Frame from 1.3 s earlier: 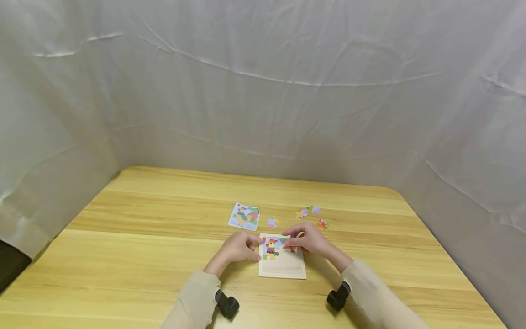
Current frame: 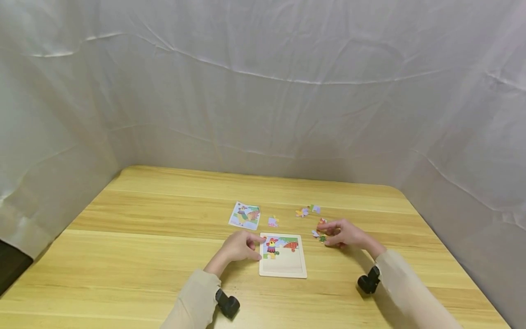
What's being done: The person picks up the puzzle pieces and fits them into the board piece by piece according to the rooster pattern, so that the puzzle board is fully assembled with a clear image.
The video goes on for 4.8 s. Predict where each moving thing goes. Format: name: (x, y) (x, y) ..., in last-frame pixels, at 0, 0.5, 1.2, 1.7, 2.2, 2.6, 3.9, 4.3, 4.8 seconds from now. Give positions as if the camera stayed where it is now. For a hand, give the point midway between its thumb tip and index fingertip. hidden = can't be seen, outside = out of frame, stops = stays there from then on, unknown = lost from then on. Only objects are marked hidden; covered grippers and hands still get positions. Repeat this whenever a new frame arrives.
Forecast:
green rooster-body puzzle piece: (319, 236) (319, 235) (320, 234) (313, 235) (302, 239) (294, 244) (281, 255) stops
right hand: (322, 235) (322, 235) (324, 233) (318, 233) (308, 237) (300, 243) (287, 249) (283, 250) (279, 251)

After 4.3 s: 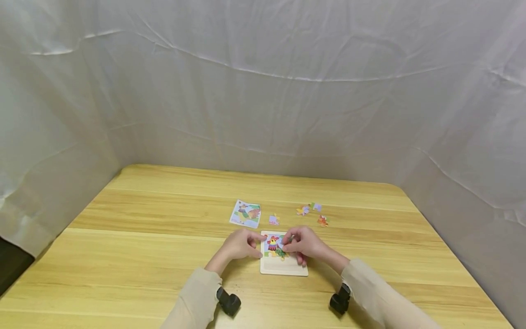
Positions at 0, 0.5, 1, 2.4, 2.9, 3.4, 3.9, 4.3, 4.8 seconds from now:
right hand: (284, 248) (280, 249) (280, 251) (284, 249) (298, 231) (319, 221) (328, 220) stops

